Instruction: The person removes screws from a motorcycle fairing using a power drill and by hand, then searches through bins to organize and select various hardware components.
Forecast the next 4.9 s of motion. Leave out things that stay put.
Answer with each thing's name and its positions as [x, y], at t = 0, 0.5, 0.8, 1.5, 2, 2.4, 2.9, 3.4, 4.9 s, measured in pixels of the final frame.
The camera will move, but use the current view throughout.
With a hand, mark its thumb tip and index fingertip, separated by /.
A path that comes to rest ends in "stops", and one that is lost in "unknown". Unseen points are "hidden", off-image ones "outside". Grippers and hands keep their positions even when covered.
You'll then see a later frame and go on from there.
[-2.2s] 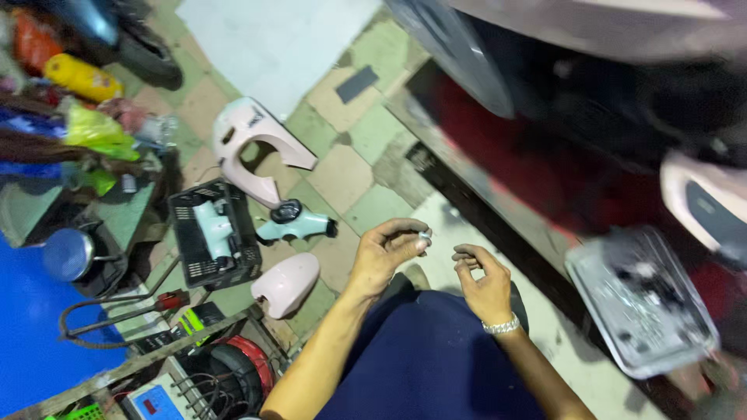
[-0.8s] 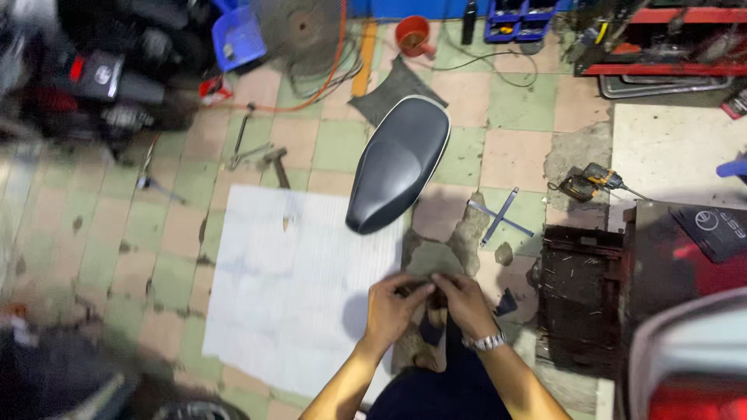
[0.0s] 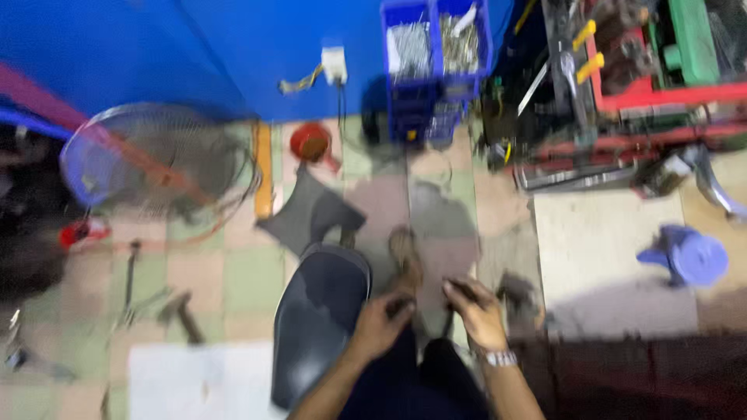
short silver flange bolts: [406, 290] [440, 163] [439, 147] [445, 139] [449, 133] [448, 147] [441, 147] hidden [447, 142]
left hand: [411, 308]/[412, 301] [439, 166]/[438, 160] [431, 165]/[431, 164] [438, 123]/[439, 118] [441, 127]/[443, 125] [438, 126]/[437, 123] [436, 128]/[436, 116] [432, 145]/[433, 138] [437, 101]/[435, 95]
right hand: [451, 292]/[449, 281] [446, 161]/[443, 162] [441, 138]/[438, 140] [456, 130]/[452, 130] [455, 129]/[445, 130] [445, 139]/[442, 144] [439, 141]/[433, 142] [441, 141]/[434, 140] [450, 127]/[445, 135]

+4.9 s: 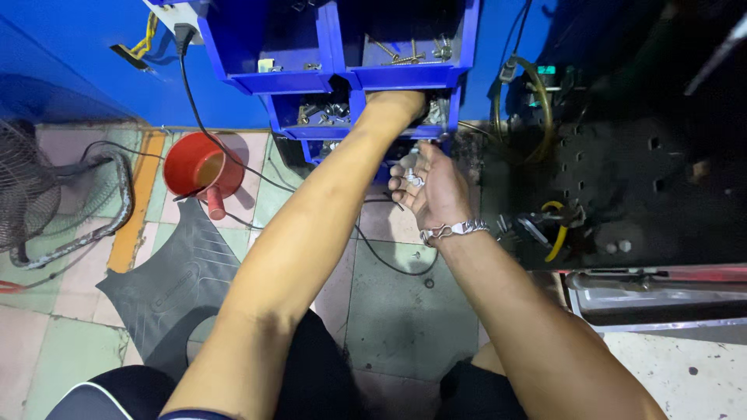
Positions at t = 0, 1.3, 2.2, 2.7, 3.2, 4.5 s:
short silver flange bolts: [413, 178] [427, 170] [423, 187] [421, 197] [404, 198] hidden
left hand: [416, 87]/[416, 77] [405, 137]/[410, 109] [379, 161]/[375, 154] [392, 170]/[392, 167] [390, 115]/[394, 111] [409, 78]/[414, 70]
right hand: [424, 142]/[407, 160] [434, 136]/[411, 140] [402, 162]/[409, 158] [411, 162]/[401, 175] [404, 180]/[397, 183] [395, 190]/[383, 186]

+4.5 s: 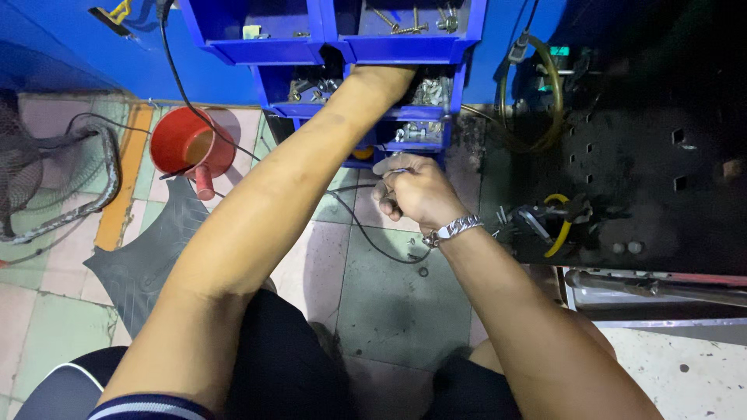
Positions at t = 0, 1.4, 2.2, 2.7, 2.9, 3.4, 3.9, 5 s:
short silver flange bolts: hidden [406, 177] [442, 225] [461, 249] [448, 260] [456, 262] hidden hidden
thin silver screw: hidden [375, 104] [431, 177] [444, 226] [450, 237] [468, 243] [401, 229] hidden
left hand: [408, 55]/[414, 47] [364, 107]/[362, 102] [368, 189]/[365, 179] [409, 250]/[421, 238] [410, 252]/[420, 242] [428, 250]/[430, 240] [415, 221]/[434, 219] [388, 137]/[376, 84]
right hand: [388, 177]/[376, 172] [409, 142]/[387, 156] [437, 162]/[443, 183] [453, 223]/[447, 239] [459, 233]/[445, 242] [476, 247]/[460, 246] [408, 225]/[405, 225] [386, 203]/[395, 203]

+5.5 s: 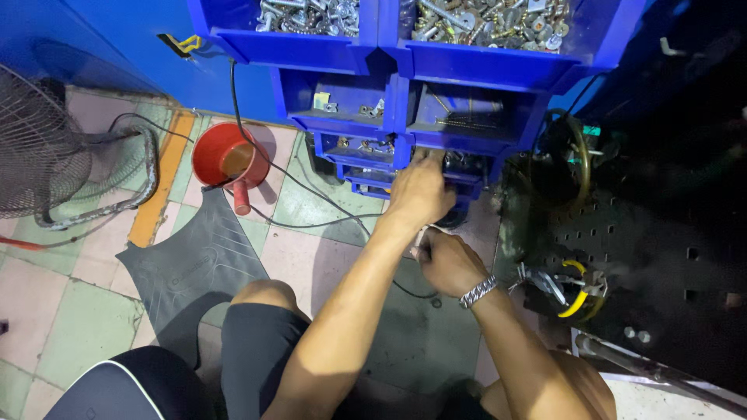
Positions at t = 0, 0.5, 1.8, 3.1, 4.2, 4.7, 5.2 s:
long metal rod: hidden hidden hidden hidden [437, 167] [421, 176] [406, 185]
left hand: [448, 191]/[442, 138] [423, 181]/[428, 157] [427, 182]/[416, 185] [412, 157]/[397, 166] [431, 170]/[420, 168] [394, 186]/[391, 176] [387, 186]/[384, 172]
right hand: [420, 253]/[426, 252] [427, 255]/[433, 252] [415, 231]/[430, 219] [422, 234]/[434, 223] [425, 227]/[433, 216] [427, 238]/[437, 217] [418, 253]/[427, 241]

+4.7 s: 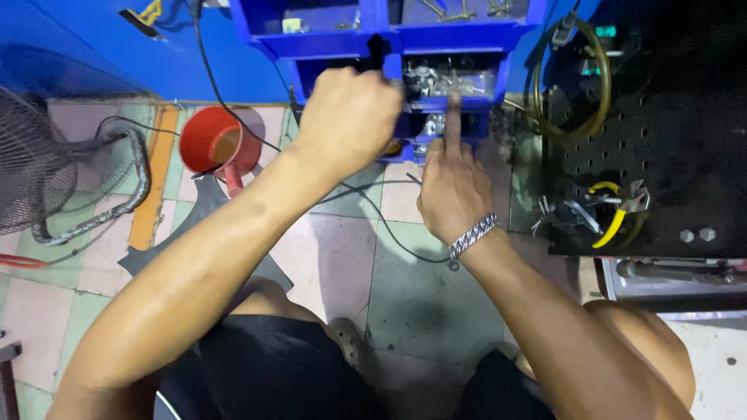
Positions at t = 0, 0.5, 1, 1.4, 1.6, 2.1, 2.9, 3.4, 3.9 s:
long metal rod: [416, 76] [400, 84] [387, 106] [378, 122] [358, 204] [399, 261] stops
left hand: [387, 111]/[382, 100] [376, 101]/[372, 88] [412, 92]/[413, 89] [338, 149]/[337, 140] [336, 213]/[348, 198] [398, 173]/[410, 154] [427, 102]/[421, 62] [435, 101]/[424, 60] [468, 52]/[459, 39]
right hand: [433, 173]/[441, 148] [424, 192]/[434, 178] [416, 164]/[428, 154] [418, 189]/[425, 170] [438, 216]/[440, 198] [445, 215]/[446, 211] [442, 152]/[452, 146] [438, 161]/[446, 147] [436, 160]/[446, 138]

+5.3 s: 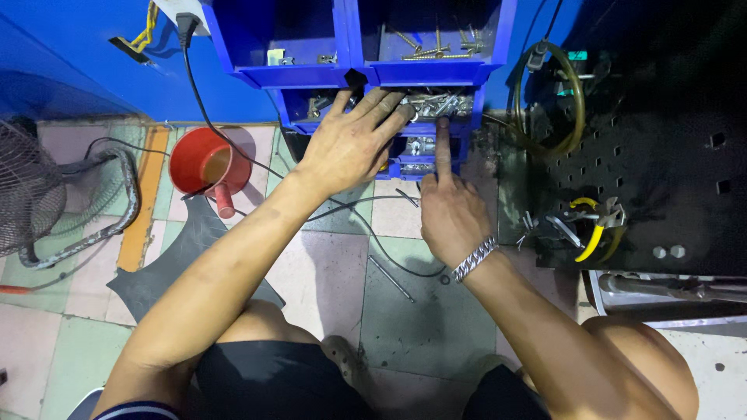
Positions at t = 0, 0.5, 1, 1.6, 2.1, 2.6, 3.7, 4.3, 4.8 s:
handful of assorted screws: hidden hidden hidden hidden hidden hidden hidden [415, 175] [359, 266]
silver bolt: hidden hidden hidden hidden hidden [449, 135] [427, 168] hidden hidden
left hand: [388, 146]/[409, 108] [391, 147]/[403, 107] [437, 81]/[439, 69] [469, 91]/[450, 71] [468, 96]/[456, 88] [455, 88]/[450, 79] [465, 96]/[461, 79] [427, 172]/[420, 150] [367, 266]/[363, 266]
right hand: [437, 199]/[437, 189] [436, 198]/[437, 191] [440, 200]/[440, 188] [444, 201]/[458, 169] [440, 186]/[452, 180] [454, 136]/[453, 143] [416, 169]/[417, 169] [424, 189]/[426, 180] [403, 298]/[398, 275]

